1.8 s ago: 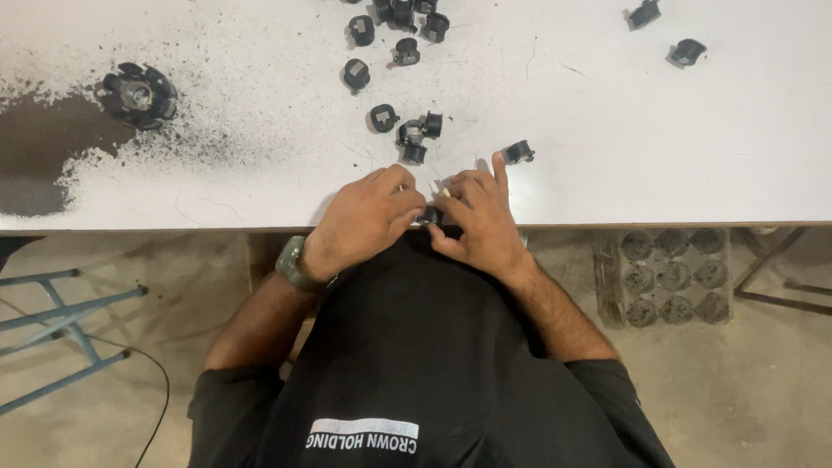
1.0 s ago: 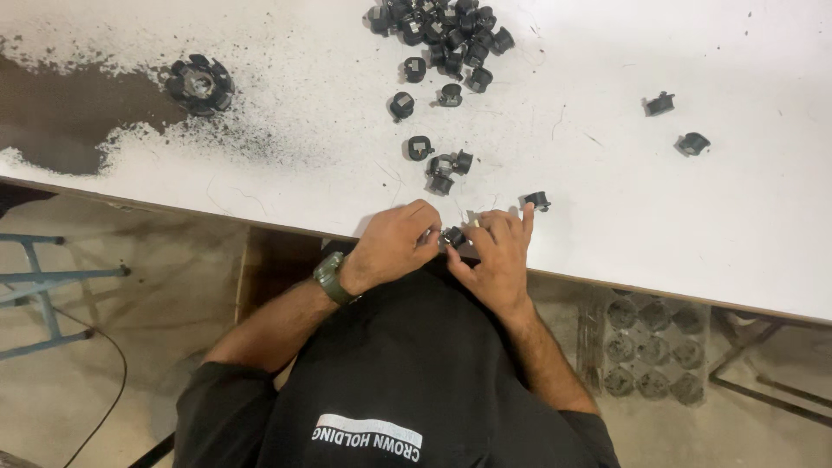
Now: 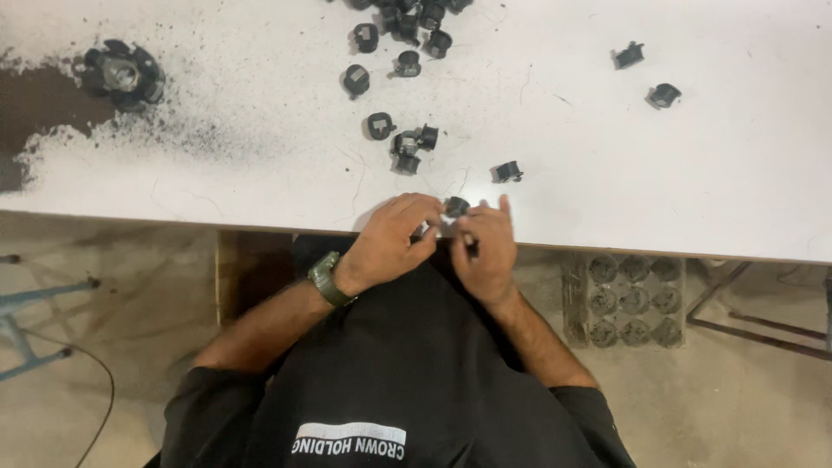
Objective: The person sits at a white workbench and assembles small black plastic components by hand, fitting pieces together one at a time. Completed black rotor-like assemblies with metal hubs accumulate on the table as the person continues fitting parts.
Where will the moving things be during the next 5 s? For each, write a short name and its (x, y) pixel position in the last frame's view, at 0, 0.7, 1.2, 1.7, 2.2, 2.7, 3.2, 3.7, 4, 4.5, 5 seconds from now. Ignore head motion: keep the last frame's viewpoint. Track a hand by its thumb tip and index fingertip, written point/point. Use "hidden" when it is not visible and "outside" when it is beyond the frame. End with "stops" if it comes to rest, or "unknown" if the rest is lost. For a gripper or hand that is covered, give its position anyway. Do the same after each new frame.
small blade with taped handle: (464, 237) (580, 202) (525, 152) outside (567, 51) (285, 179) (457, 191) (476, 187) (479, 188) (448, 204) (441, 215)
black toothed rotor with metal hub: (121, 74) (121, 74) (121, 74) (121, 74) (121, 74) (121, 74) (134, 64) (359, 157) (387, 165) (419, 195) (415, 198)
small black plastic bobbin: (455, 207) (553, 143) (638, 88) stops
small black plastic bobbin: (628, 55) (659, 38) (692, 18) stops
pile of small black plastic bobbins: (408, 21) (408, 21) outside outside outside stops
left hand: (437, 230)/(438, 214) (672, 117)/(692, 30) (433, 103)/(416, 18) outside (490, 116)/(501, 54) (297, 295)/(302, 257) (211, 64)/(129, 27) (359, 210)/(352, 106) (414, 200)/(418, 112) (418, 203)/(419, 184) (416, 202)/(415, 191)
right hand: (464, 224)/(469, 218) (571, 205)/(578, 205) (526, 153)/(525, 148) outside (555, 22)/(569, 12) (277, 185)/(264, 152) (455, 205)/(449, 204) (474, 193)/(474, 190) (475, 195)/(491, 187) (444, 209)/(459, 196) (434, 212)/(440, 205)

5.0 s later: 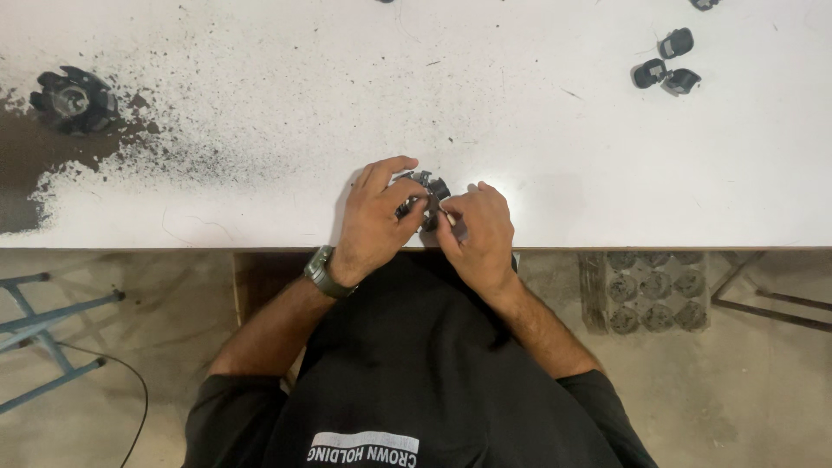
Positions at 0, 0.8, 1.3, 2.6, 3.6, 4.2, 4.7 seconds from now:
small blade with taped handle: (449, 216) (446, 217) (438, 215) (426, 200) (448, 169) (434, 195) (439, 208)
left hand: (421, 204)/(420, 194) (421, 203)/(416, 200) (406, 196)/(402, 194) (418, 236)/(427, 194) (404, 204)/(404, 173) (402, 187)/(400, 175) (400, 206)/(405, 191)
right hand: (441, 213)/(446, 207) (439, 215)/(442, 207) (434, 215)/(442, 207) outside (453, 187)/(466, 170) (427, 194)/(434, 183) (431, 207)/(437, 196)

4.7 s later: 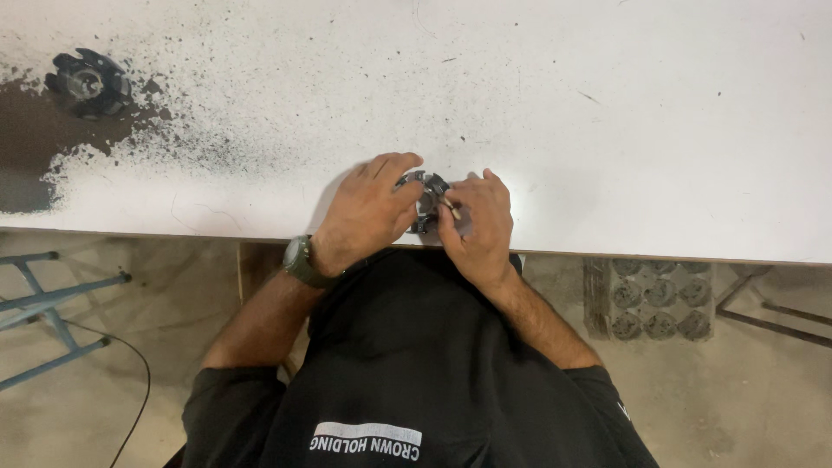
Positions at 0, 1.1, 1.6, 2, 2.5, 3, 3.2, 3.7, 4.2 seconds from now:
small blade with taped handle: (450, 207) (447, 219) (474, 206) (600, 161) (607, 152) (493, 182) (538, 173) (514, 193) (482, 208)
black toothed rotor with metal hub: (421, 202) (429, 208) (448, 200) (577, 158) (590, 145) stops
black toothed rotor with metal hub: (87, 83) (87, 83) (87, 83) (220, 131) (349, 177) (499, 141) (507, 126) (459, 210) (457, 211)
left hand: (410, 204)/(416, 189) (416, 212)/(416, 199) (414, 242)/(411, 236) unknown
right hand: (442, 206)/(448, 194) (440, 216)/(442, 204) (466, 203)/(470, 193) (593, 158)/(604, 153) (599, 151)/(611, 143) (497, 192)/(507, 179) (536, 181)/(553, 169) (515, 202)/(528, 192) (475, 203)/(482, 197)

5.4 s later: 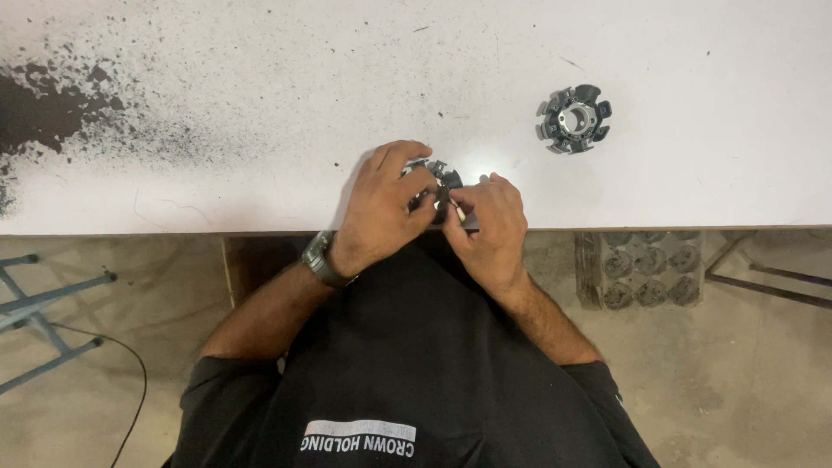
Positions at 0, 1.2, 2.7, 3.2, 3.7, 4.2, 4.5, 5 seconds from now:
small blade with taped handle: (458, 208) (472, 209) (455, 209) (453, 213) (514, 172) (457, 195) (441, 185) (438, 185)
black toothed rotor with metal hub: (430, 190) (432, 195) (441, 201) (439, 201) (509, 145) (523, 136) stops
black toothed rotor with metal hub: hidden hidden (330, 46) (330, 46) (333, 39) (405, 171) stops
left hand: (427, 198)/(426, 191) (424, 188)/(418, 172) (424, 186)/(424, 177) (422, 194)/(421, 185) (388, 37)/outside (435, 194)/(401, 131) (411, 175)/(406, 168) (416, 177)/(411, 170)
right hand: (451, 206)/(457, 194) (466, 204)/(474, 198) (446, 206)/(452, 199) (445, 207)/(450, 200) (503, 165)/(511, 161) (456, 199)/(465, 191) (434, 181)/(439, 171) (432, 181)/(435, 171)

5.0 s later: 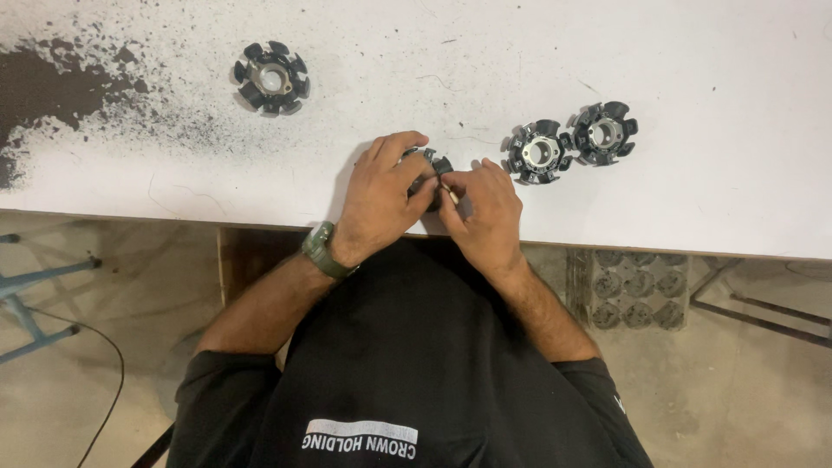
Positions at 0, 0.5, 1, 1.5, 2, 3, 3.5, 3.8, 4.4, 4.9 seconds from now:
small blade with taped handle: (450, 194) (452, 199) (464, 200) (460, 196) (456, 198) (453, 199) (444, 206) (446, 207) (442, 209) (534, 185)
black toothed rotor with metal hub: (422, 179) (423, 182) (424, 183) (423, 183) (421, 188) (422, 189) (428, 196) (430, 197) (432, 196) (513, 178)
left hand: (429, 184)/(425, 177) (422, 182)/(421, 174) (427, 161)/(424, 136) (415, 171)/(414, 165) (414, 178)/(414, 169) (406, 184)/(408, 177) (413, 180)/(417, 167) (414, 186)/(417, 172) (410, 193)/(412, 182) (320, 107)/(246, 2)
right hand: (444, 190)/(449, 180) (444, 194)/(447, 186) (459, 194)/(464, 188) (453, 192)/(460, 184) (447, 193)/(455, 187) (442, 194)/(451, 187) (435, 203)/(442, 194) (433, 202)/(440, 192) (434, 201)/(438, 191) (522, 177)/(531, 168)

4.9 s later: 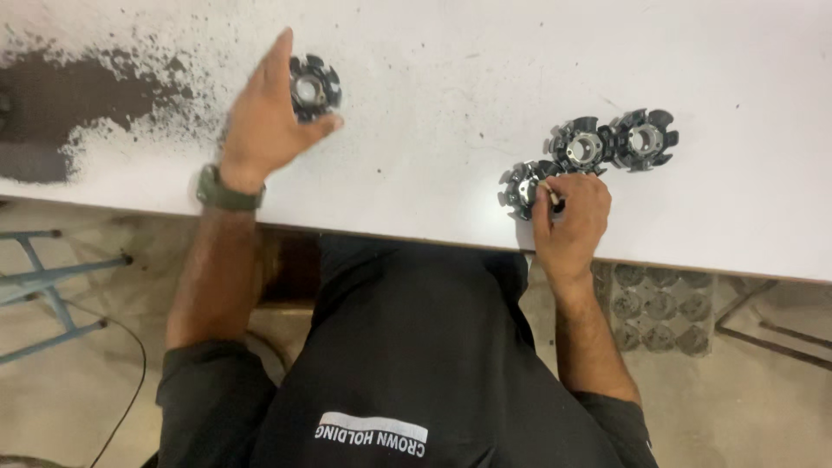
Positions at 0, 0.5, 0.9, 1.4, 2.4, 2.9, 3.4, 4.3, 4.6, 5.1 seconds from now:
small blade with taped handle: (553, 198) (525, 201) (482, 199) (483, 196) (479, 231) (476, 229) (477, 230) (481, 216) (480, 214) (476, 226)
black toothed rotor with metal hub: (532, 190) (575, 173) stops
black toothed rotor with metal hub: (308, 88) (401, 159) (448, 196) (456, 204) (456, 214) (452, 212) (455, 212) (449, 210) (448, 209) (457, 215)
left hand: (348, 117)/(287, 19) (415, 202)/(415, 108) (454, 226)/(446, 194) (427, 225)/(423, 204) (454, 216)/(457, 206) (453, 216)/(448, 213) (453, 213)/(454, 208) (437, 205)/(442, 193) (440, 192)/(445, 180) (445, 200)/(446, 190)
right hand: (541, 190)/(551, 181) (524, 208)/(536, 201) (477, 200)/(483, 191) (471, 192)/(480, 184) (468, 227)/(479, 215) (468, 226)/(476, 216) (470, 226)/(476, 217) (470, 210)/(480, 202) (468, 210)/(476, 202) (465, 220)/(475, 215)

